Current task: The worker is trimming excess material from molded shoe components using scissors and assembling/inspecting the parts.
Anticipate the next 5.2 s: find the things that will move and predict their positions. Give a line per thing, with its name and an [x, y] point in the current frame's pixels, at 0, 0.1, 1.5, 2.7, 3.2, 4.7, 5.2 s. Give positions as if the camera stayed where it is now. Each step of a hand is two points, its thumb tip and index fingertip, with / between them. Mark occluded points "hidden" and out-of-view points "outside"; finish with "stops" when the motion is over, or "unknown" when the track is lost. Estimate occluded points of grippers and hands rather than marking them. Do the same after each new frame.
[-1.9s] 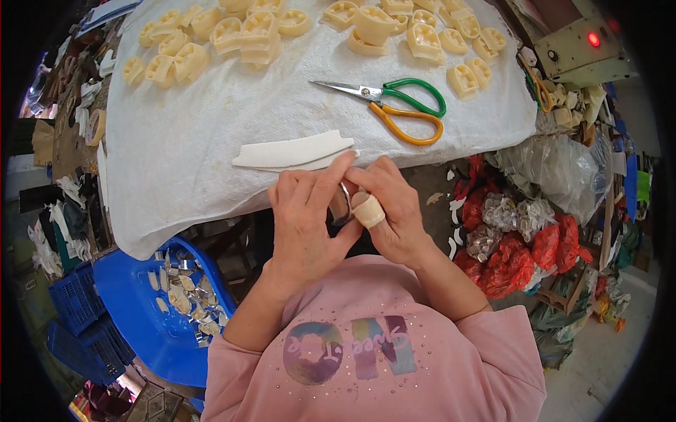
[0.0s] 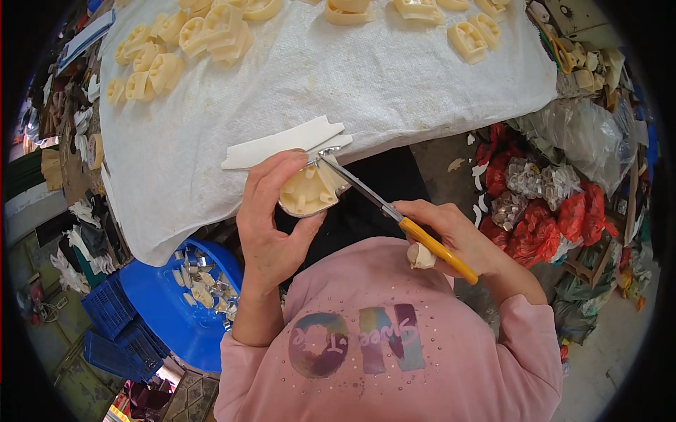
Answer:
green and yellow handled scissors: [399, 218] [397, 218] [438, 209] [482, 135] [557, 123] [464, 59] [472, 57]
silver-wrapped shoe heel: [312, 188] [311, 187] [309, 190] [341, 144] [376, 110] [371, 107] [375, 104]
left hand: [316, 211]/[302, 159] [315, 212]/[300, 159] [306, 219]/[308, 160] [359, 180]/[336, 115] [362, 131]/[376, 88] [363, 128]/[372, 83] [367, 123]/[371, 79]
right hand: [404, 258]/[388, 209] [405, 257]/[386, 210] [458, 222]/[435, 182] [492, 169]/[473, 126] [534, 135]/[527, 81] [440, 70]/[441, 35] [451, 70]/[449, 37]

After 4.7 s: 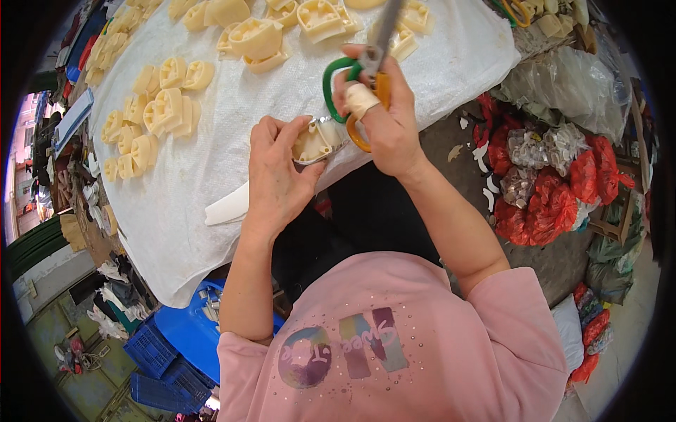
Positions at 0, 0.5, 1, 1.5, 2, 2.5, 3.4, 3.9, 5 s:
green and yellow handled scissors: [370, 70] [383, 62] [336, 83] [326, 92] stops
silver-wrapped shoe heel: [315, 141] [317, 138] [203, 242] [214, 326] hidden hidden hidden hidden hidden
cream plastic shoe heel: [324, 20] [324, 20] [324, 20] [324, 20] [324, 20] [324, 20] [324, 20] [340, 16] [244, 261]
white-backed silver wrapping strip: [232, 205] [232, 205] [232, 205] [227, 214] [229, 210] [218, 213] [222, 218] [226, 192] [202, 262]
stack of white strips: [232, 212] [232, 212] [232, 212] [232, 219] [241, 208] [234, 202] [247, 206] [271, 190] [256, 190]
left hand: [314, 162]/[308, 119] [316, 157]/[306, 116] [220, 246]/[187, 233] [223, 321]/[203, 328] [240, 250]/[225, 243] [260, 230]/[245, 220] [219, 202]/[238, 171] [207, 209]/[221, 175] [219, 250]/[235, 211]
right hand: [348, 92]/[343, 53] [364, 85]/[357, 49] [344, 112]/[337, 79] [263, 188]/[241, 179] [260, 186]/[246, 185] [260, 191]/[250, 190] [259, 227]/[241, 223] [356, 20]/outside [271, 240]/[233, 260]

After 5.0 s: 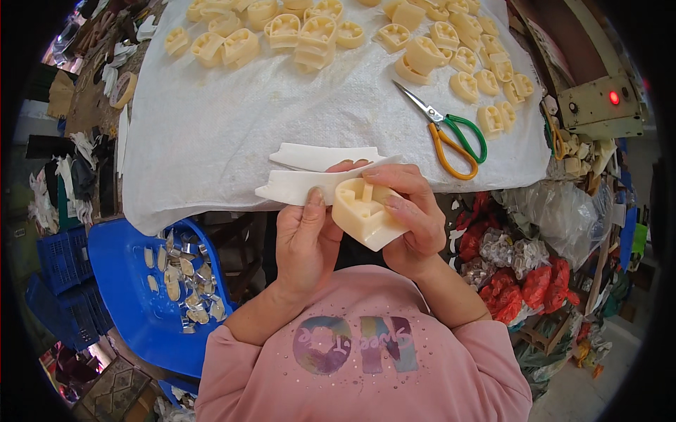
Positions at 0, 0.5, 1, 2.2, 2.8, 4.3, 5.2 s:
cream plastic shoe heel: [367, 211] [370, 210] [368, 205] [373, 194] [386, 225] [382, 220] [393, 225]
white-backed silver wrapping strip: [317, 187] [322, 192] [331, 193] [358, 194] [368, 214] [391, 200] [402, 222]
left hand: [315, 187]/[347, 163] [316, 194]/[348, 169] [324, 195]/[351, 170] [358, 215]/[350, 176] [376, 215]/[369, 207] [367, 238]/[370, 239] [369, 235]/[373, 238]
right hand: [375, 207]/[380, 202] [374, 208]/[383, 200] [376, 203]/[378, 195] [378, 211]/[372, 195] [389, 228]/[377, 209] [427, 201]/[408, 188] [409, 228]/[389, 185]

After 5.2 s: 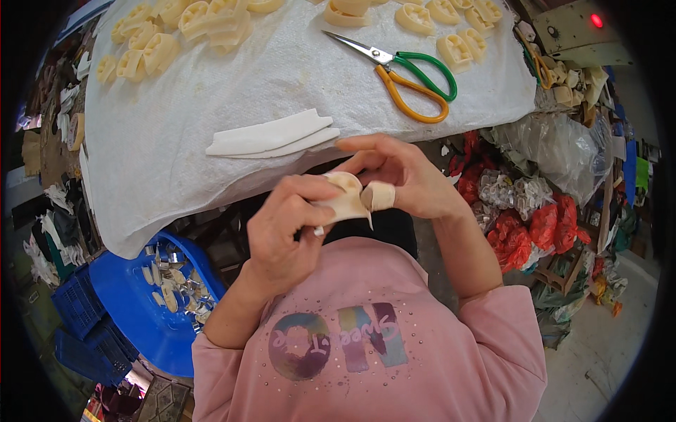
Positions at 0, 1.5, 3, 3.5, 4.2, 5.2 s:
cream plastic shoe heel: [342, 197] [352, 196] [327, 211] [336, 209] [313, 187] [318, 184]
white-backed silver wrapping strip: [359, 189] [368, 179] [351, 199] [316, 187] [308, 159] [301, 182]
left hand: [324, 211]/[323, 216] [339, 189]/[329, 181] [313, 179]/[328, 151] [281, 174]/[316, 135] [275, 165]/[293, 133] [244, 173]/[297, 128]
right hand: [363, 197]/[337, 149] [370, 163]/[355, 167] [339, 239]/[338, 150] [334, 158]/[320, 169] [329, 190]/[309, 148] [352, 167]/[346, 127]

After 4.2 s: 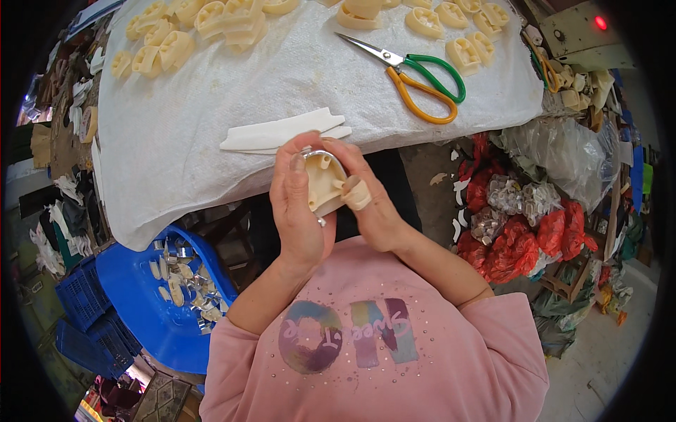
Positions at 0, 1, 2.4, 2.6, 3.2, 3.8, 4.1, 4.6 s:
green and yellow handled scissors: [405, 70] [405, 70] [405, 70] [405, 70] [405, 70] [405, 70] [405, 70] [437, 85]
cream plastic shoe heel: [325, 183] [330, 180] [349, 181] [345, 177] [340, 163] [304, 157] [318, 171] [341, 139]
white-backed silver wrapping strip: [321, 155] [314, 177] [351, 154] [353, 148] [353, 136] [298, 175] [311, 191] [314, 155]
left hand: [290, 159]/[307, 131] [260, 164]/[311, 126] [358, 188]/[336, 155] [355, 182]/[339, 139] [361, 173]/[325, 118] [279, 170]/[290, 114] [315, 196]/[306, 132] [351, 164]/[323, 106]
right hand: [341, 186]/[322, 145] [363, 162]/[358, 125] [365, 158]/[347, 143] [373, 154]/[346, 138] [348, 164]/[349, 129] [361, 181]/[359, 146] [418, 123]/[414, 94] [451, 127]/[459, 80]

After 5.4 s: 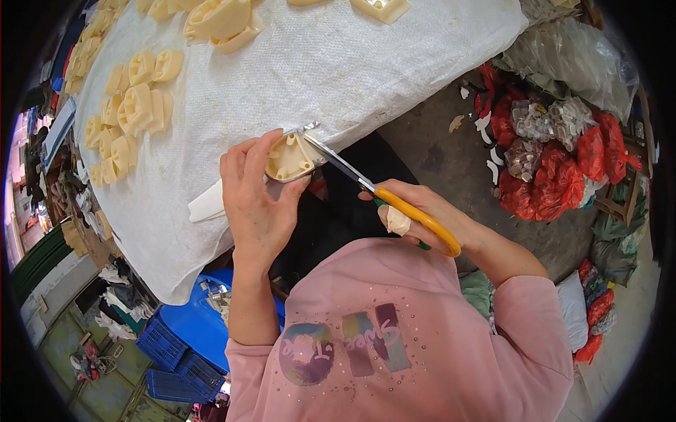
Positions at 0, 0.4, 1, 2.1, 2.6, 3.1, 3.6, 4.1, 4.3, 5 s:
green and yellow handled scissors: [376, 192] [377, 192] [379, 177] [378, 190] [419, 161] [421, 146] [417, 137] [438, 118] [457, 110] [406, 86]
cream plastic shoe heel: [292, 156] [281, 148] [295, 133] [300, 134] [297, 131] [297, 131] [296, 131] [298, 131] [299, 128] hidden
white-backed silver wrapping strip: [283, 179] [272, 177] [284, 158] [285, 160] [278, 156] [276, 156] [276, 156] [276, 157] [277, 155] hidden
left hand: [292, 180]/[276, 135] [289, 171]/[262, 123] [300, 156]/[285, 112] [303, 157]/[290, 111] [295, 159]/[288, 106] [294, 159]/[289, 106] [292, 158]/[289, 106] [293, 158]/[289, 106] [299, 156]/[289, 107] [305, 156]/[288, 107]
right hand: [382, 228]/[361, 197] [378, 230]/[361, 193] [384, 206]/[360, 180] [381, 217]/[362, 191] [419, 194]/[416, 138] [438, 162]/[421, 124] [434, 152]/[414, 116] [453, 133]/[433, 97] [456, 146]/[449, 88] [376, 125]/[370, 62]

